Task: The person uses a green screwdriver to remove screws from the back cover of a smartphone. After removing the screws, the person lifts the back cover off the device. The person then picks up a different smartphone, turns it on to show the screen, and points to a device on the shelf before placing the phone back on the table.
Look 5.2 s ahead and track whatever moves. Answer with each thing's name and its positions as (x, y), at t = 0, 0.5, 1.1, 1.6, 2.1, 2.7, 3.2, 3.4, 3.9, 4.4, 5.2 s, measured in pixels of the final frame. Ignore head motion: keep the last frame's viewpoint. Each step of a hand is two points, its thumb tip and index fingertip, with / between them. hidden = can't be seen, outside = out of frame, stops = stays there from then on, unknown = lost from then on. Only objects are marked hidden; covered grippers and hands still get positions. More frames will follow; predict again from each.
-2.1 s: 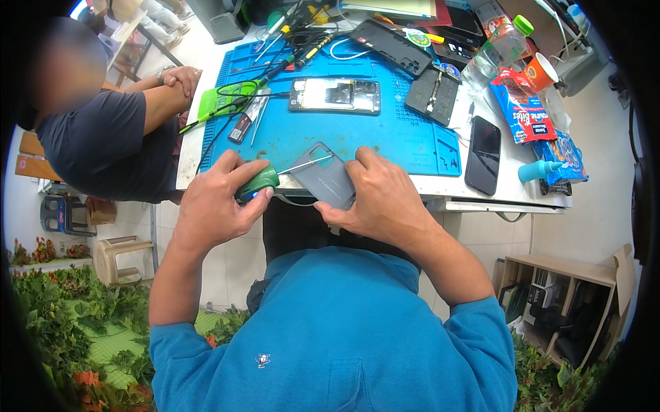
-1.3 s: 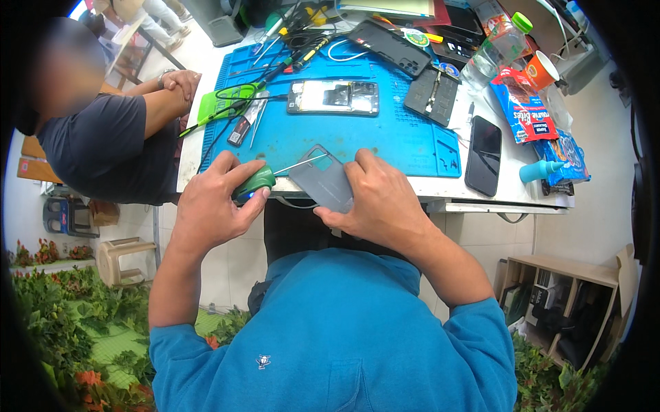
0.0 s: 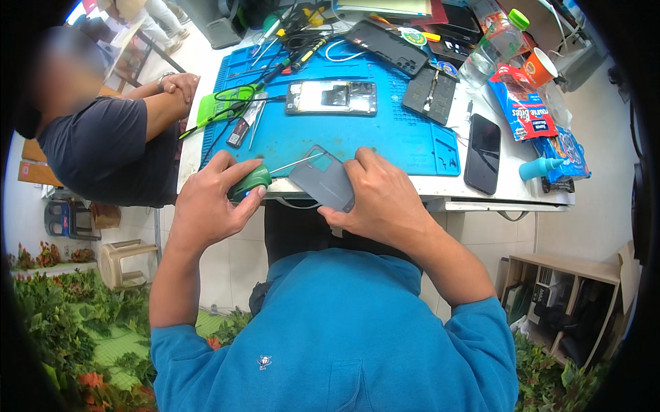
green electric screwdriver: (256, 179) (253, 167) (255, 151) (255, 163) (261, 161) (247, 175) (250, 175) (255, 172) (258, 172) (266, 172) (287, 161)
gray phone back cover: (331, 184) (346, 178) (358, 170) stops
left hand: (258, 191)/(257, 164) (253, 180)/(256, 153) (255, 164)/(259, 137) (255, 177)/(260, 148) (263, 175)/(267, 148) (250, 187)/(254, 160) (253, 187)/(256, 159) (257, 185)/(259, 157) (261, 184)/(263, 158) (266, 184)/(269, 157) (287, 175)/(290, 149)
right hand: (331, 210)/(353, 180) (353, 201)/(360, 162) (381, 186)/(359, 146) (385, 184)/(359, 146) (385, 183)/(359, 145) (385, 182)/(360, 146) (385, 183)/(363, 151) (382, 181)/(364, 152) (378, 174)/(365, 154) (379, 175)/(365, 153) (375, 183)/(370, 168)

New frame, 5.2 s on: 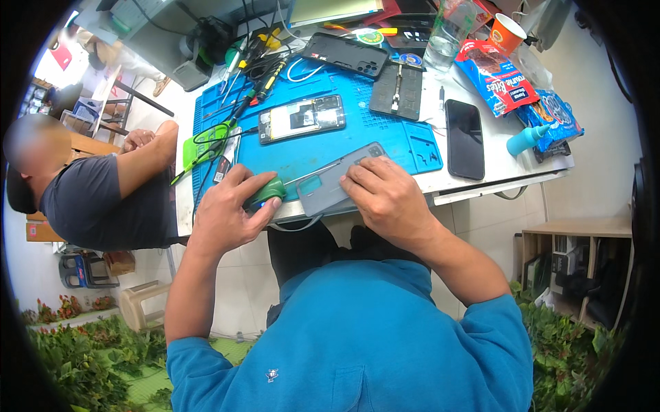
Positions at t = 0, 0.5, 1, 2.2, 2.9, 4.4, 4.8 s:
green electric screwdriver: (270, 190) (271, 187) (273, 185) (254, 197) (242, 212) (250, 196) (272, 255)
gray phone back cover: (339, 181) (338, 181) (339, 180) (340, 178) (341, 177) (336, 165) (339, 164)
left hand: (273, 203)/(271, 177) (275, 200)/(273, 174) (278, 197)/(277, 172) (261, 207)/(258, 180) (248, 221)/(243, 196) (256, 212)/(251, 183) (269, 274)/(279, 237)
right hand: (358, 194)/(350, 180) (355, 195)/(349, 180) (355, 198)/(350, 180) (362, 201)/(352, 183) (364, 198)/(353, 182) (349, 194)/(344, 173) (360, 265)/(367, 261)

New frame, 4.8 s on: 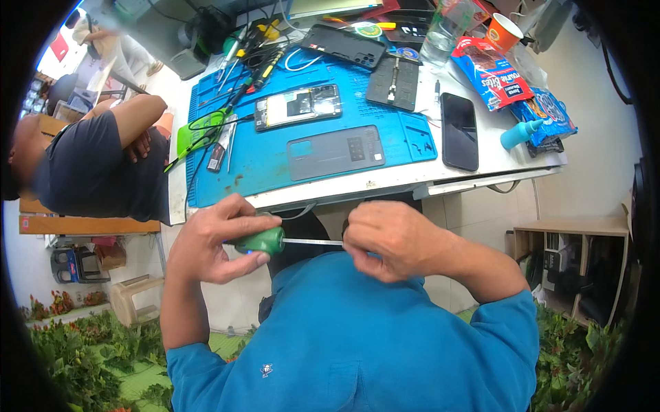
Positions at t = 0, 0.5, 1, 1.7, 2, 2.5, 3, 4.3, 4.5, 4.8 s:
green electric screwdriver: (266, 241) (229, 218) (246, 181) (268, 161) (279, 157) (289, 148) (286, 161) (311, 175) (309, 174) (300, 178)
gray phone back cover: (335, 152) (335, 152) (335, 152) (335, 152) (335, 152) (336, 153) (333, 159) (352, 164) (353, 170) (335, 196)
left hand: (263, 261)/(274, 223) (229, 233)/(233, 199) (254, 197)/(247, 166) (284, 181)/(271, 144) (293, 183)/(280, 139) (294, 179)/(286, 131) (293, 178)/(282, 155) (320, 196)/(304, 171) (324, 200)/(308, 177) (319, 199)/(310, 162)
right hand: (356, 252)/(363, 247) (426, 162)/(427, 155) (432, 150)/(431, 143) (429, 146)/(438, 145) (377, 201)/(390, 200) (339, 215)/(344, 186) (339, 212)/(347, 181) (347, 193)/(343, 199) (352, 194)/(357, 212) (351, 217)/(357, 222)

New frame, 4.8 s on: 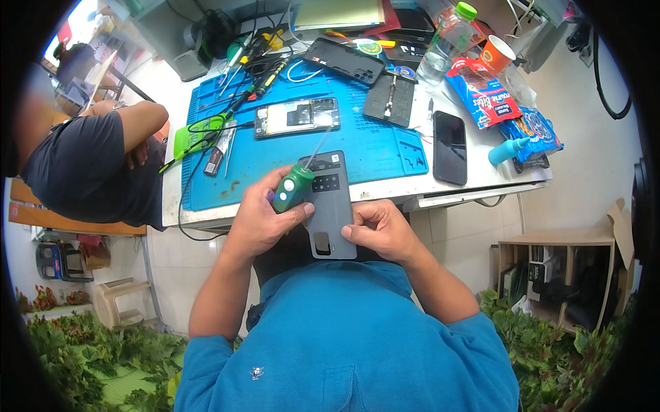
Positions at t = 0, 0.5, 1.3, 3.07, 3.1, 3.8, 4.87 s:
green electric screwdriver: (295, 186) (281, 202) (255, 230) (249, 236) (249, 236) (247, 235) (246, 216)
gray phone back cover: (329, 205) (322, 224) (332, 220) stops
left hand: (314, 208)/(305, 172) (308, 222)/(297, 187) (248, 230)/(260, 216) (251, 248)/(248, 224) (251, 247)/(247, 223) (247, 246)/(246, 222) (248, 226)/(245, 204)
right hand: (343, 226)/(348, 231) (343, 199)/(301, 209) (358, 194)/(303, 211) (348, 200)/(296, 213) stops

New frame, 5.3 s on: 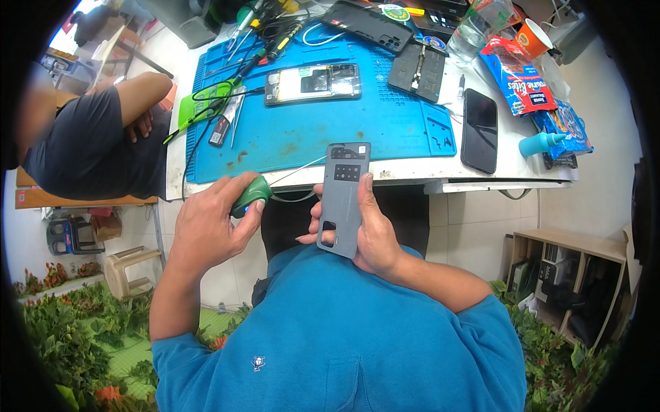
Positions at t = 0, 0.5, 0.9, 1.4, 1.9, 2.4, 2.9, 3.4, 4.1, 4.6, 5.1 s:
green electric screwdriver: (255, 193) (255, 207) (251, 201) (255, 183) (253, 172) (256, 172) (258, 170) (259, 170) (262, 168) stops
gray phone back cover: (343, 200) (346, 198) (346, 197) (348, 196) (352, 194) stops
left hand: (255, 203)/(254, 177) (255, 220)/(256, 192) (250, 213)/(253, 185) (254, 193)/(254, 168) (255, 182)/(255, 158) (258, 182)/(258, 157) (260, 181)/(260, 156) (259, 182)/(261, 156) (263, 178)/(264, 154) stops
right hand: (371, 175)/(313, 188) (375, 171)/(315, 189) (380, 168)/(317, 188) (383, 167)/(318, 188) (387, 166)/(320, 188) stops

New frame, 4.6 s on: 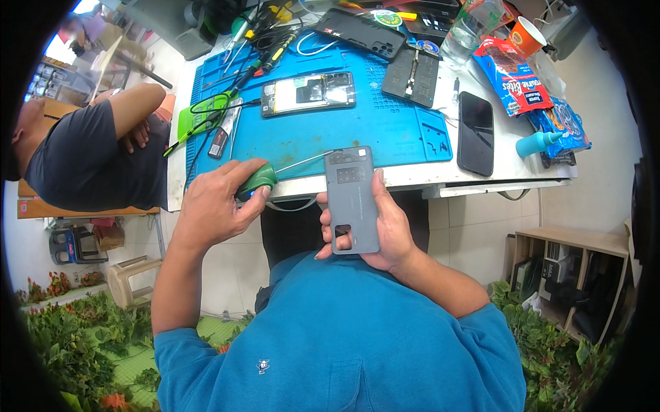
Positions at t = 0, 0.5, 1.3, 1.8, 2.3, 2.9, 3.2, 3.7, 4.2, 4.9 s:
green electric screwdriver: (261, 179) (263, 178) (268, 176) (266, 178) (268, 178) (267, 177) (273, 174) (260, 165) (220, 185) (240, 209)
gray phone back cover: (352, 200) (353, 199) (352, 199) (352, 199) (352, 199) (352, 198) (352, 197) (351, 203) (359, 150) (341, 155)
left hand: (262, 190)/(263, 164) (262, 189)/(263, 163) (268, 188)/(269, 163) (266, 188)/(267, 163) (268, 191)/(270, 164) (268, 187)/(268, 162) (273, 185)/(273, 161) (266, 173)/(264, 151) (224, 191)/(222, 168) (241, 223)/(243, 195)

